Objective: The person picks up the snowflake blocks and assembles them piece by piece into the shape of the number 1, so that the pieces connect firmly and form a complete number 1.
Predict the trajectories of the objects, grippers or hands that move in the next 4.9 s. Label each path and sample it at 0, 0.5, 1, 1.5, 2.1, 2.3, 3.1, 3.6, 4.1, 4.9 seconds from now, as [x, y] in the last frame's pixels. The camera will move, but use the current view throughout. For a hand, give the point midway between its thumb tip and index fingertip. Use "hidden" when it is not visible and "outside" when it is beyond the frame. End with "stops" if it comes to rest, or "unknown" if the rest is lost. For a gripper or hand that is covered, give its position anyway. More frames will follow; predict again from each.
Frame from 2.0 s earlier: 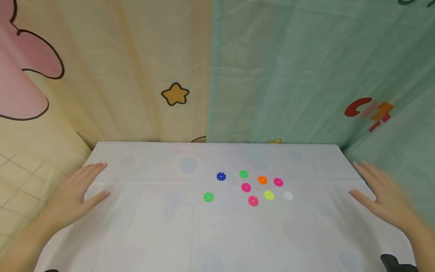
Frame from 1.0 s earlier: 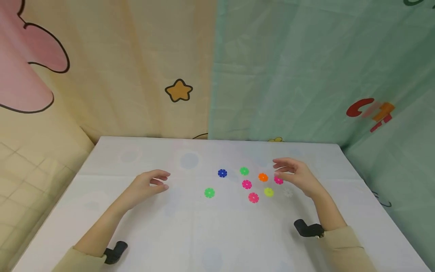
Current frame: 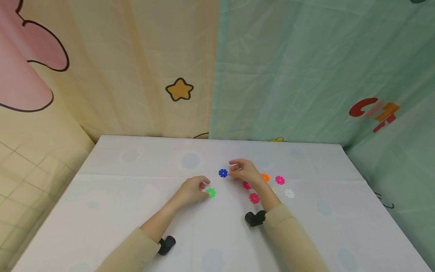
green snowflake block: [211, 193] [211, 193] [212, 192] [211, 191] [215, 186] [215, 186] [220, 191] [222, 192] [222, 193] [221, 197]
blue snowflake block: [223, 173] [223, 173] [223, 173] [224, 175] [225, 176] [226, 177] [227, 182] [227, 182] [228, 184] [227, 188]
left hand: [208, 191] [210, 194] [210, 194] [211, 194] [214, 188] [214, 188] [220, 192] [222, 195] stops
right hand: [227, 169] [222, 173] [223, 174] [223, 173] [224, 174] [224, 174] [225, 179] [225, 179] [226, 181] [226, 188]

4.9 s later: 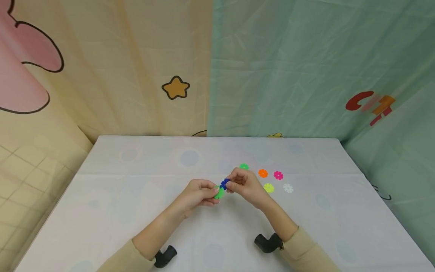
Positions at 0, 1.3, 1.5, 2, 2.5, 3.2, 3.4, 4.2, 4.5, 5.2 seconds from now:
green snowflake block: [219, 193] [217, 200] [219, 201] [221, 201] [220, 204] [220, 205] [219, 205] [218, 203] [217, 201] [214, 200]
blue snowflake block: [225, 184] [222, 191] [223, 192] [225, 192] [224, 194] [223, 196] [223, 196] [222, 195] [220, 193] [218, 191]
right hand: [225, 185] [221, 192] [222, 192] [225, 192] [223, 193] [220, 193] [220, 193] [222, 190] [228, 189] [265, 179]

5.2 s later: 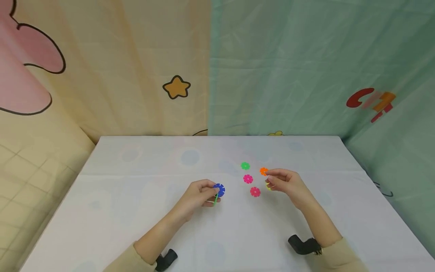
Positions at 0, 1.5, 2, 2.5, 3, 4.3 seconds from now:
white snowflake block: [290, 186] [290, 186] [290, 186] [289, 186] [290, 186] [266, 180]
right hand: [267, 177] [294, 185] [290, 186] [290, 187] [291, 187] [267, 180]

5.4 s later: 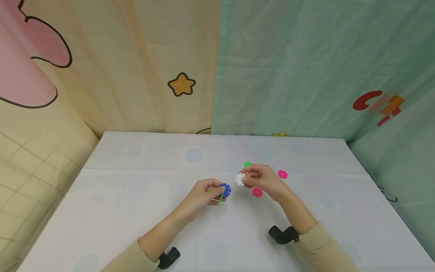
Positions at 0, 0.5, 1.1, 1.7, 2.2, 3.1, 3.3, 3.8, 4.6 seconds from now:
white snowflake block: [241, 179] [235, 180] [232, 181] [228, 180] [227, 182] [228, 182] [230, 183] stops
right hand: [240, 178] [234, 179] [231, 180] [228, 179] [227, 181] stops

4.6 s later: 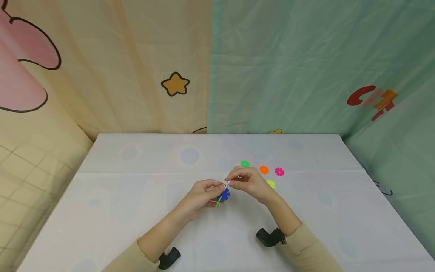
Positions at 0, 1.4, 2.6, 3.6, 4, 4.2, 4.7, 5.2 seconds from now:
left hand: [224, 190] [225, 191] [218, 183] stops
right hand: [226, 184] [226, 188] [268, 174] [270, 183] [268, 186] [268, 186] [268, 184] [267, 180]

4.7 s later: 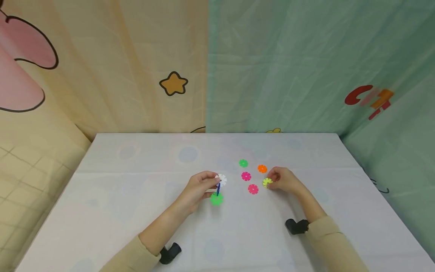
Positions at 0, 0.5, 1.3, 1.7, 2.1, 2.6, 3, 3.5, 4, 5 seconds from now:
yellow snowflake block: [267, 182] [266, 179] [255, 174] [250, 173] [240, 173] [234, 174] [231, 175] [231, 174] [229, 177] [226, 177]
right hand: [267, 183] [266, 179] [255, 173] [249, 171] [240, 173] [233, 172] [231, 174] [231, 173] [228, 174] [226, 176]

